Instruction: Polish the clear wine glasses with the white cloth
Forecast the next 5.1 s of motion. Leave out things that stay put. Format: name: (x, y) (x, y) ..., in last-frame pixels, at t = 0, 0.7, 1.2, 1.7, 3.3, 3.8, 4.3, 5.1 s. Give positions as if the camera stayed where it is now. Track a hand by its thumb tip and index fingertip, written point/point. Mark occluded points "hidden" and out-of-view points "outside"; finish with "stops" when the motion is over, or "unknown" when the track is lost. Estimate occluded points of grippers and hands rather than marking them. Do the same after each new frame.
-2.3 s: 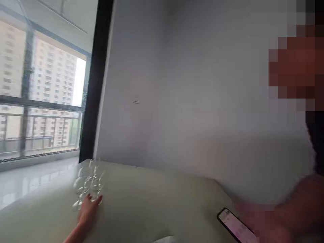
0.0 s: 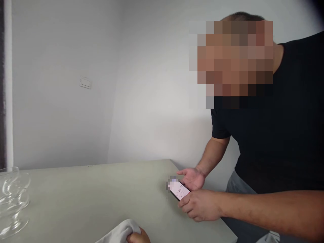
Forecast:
white cloth: (119, 233) hidden hidden (79, 215) outside outside outside outside
clear wine glass: (5, 218) (5, 218) (9, 213) (28, 231) outside outside outside outside

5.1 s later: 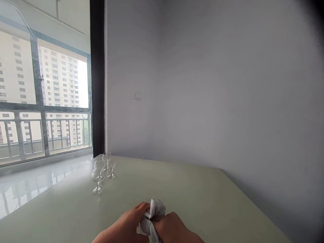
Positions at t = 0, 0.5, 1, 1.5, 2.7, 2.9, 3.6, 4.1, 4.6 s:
white cloth: (153, 217) (163, 206) (151, 203) (160, 204) (154, 221) (153, 218) (155, 216) (168, 212) (175, 220)
clear wine glass: (144, 220) (140, 210) (142, 212) (150, 209) (146, 202) (145, 199) (137, 206) (144, 201) (160, 190)
left hand: (140, 242)/(152, 218) (130, 194)/(141, 193) (138, 200)/(144, 197) (144, 193)/(152, 196) (145, 188)/(148, 190) (148, 186)/(147, 188) (131, 195)/(139, 197) (138, 193)/(142, 197) (164, 185)/(156, 180)
right hand: (158, 239)/(151, 238) (159, 215)/(164, 194) (150, 204)/(147, 198) (158, 197)/(151, 207) (150, 218)/(151, 218) (149, 217)/(146, 215) (150, 224)/(151, 207) (161, 216)/(161, 210) (183, 228)/(186, 214)

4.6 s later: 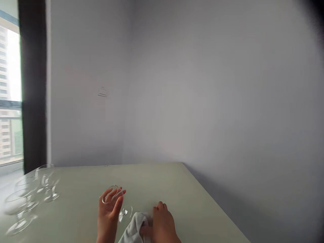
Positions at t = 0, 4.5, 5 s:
clear wine glass: (116, 201) (161, 162) (161, 162)
clear wine glass: (18, 211) (99, 229) (98, 225)
left hand: (121, 194)/(114, 190) (103, 240)/(114, 216) (98, 237)/(114, 213)

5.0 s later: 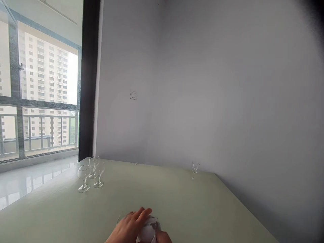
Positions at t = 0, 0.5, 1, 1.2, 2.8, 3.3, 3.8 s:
white cloth: hidden hidden (154, 217) (153, 224) (147, 204) (162, 203) (162, 205)
clear wine glass: (141, 225) (140, 221) (144, 214) (143, 210) (147, 214) (154, 216) (154, 215)
left hand: (138, 235)/(151, 215) (143, 237)/(154, 213) (141, 222)/(156, 200) (147, 215)/(158, 206) (149, 220)/(158, 209) (149, 207)/(152, 204) (150, 205)/(153, 203)

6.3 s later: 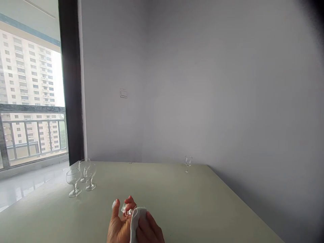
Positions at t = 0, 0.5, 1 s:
clear wine glass: (124, 209) (130, 201) (144, 195)
left hand: (125, 200)/(129, 199) (129, 193)/(130, 190) (150, 188)/(143, 182)

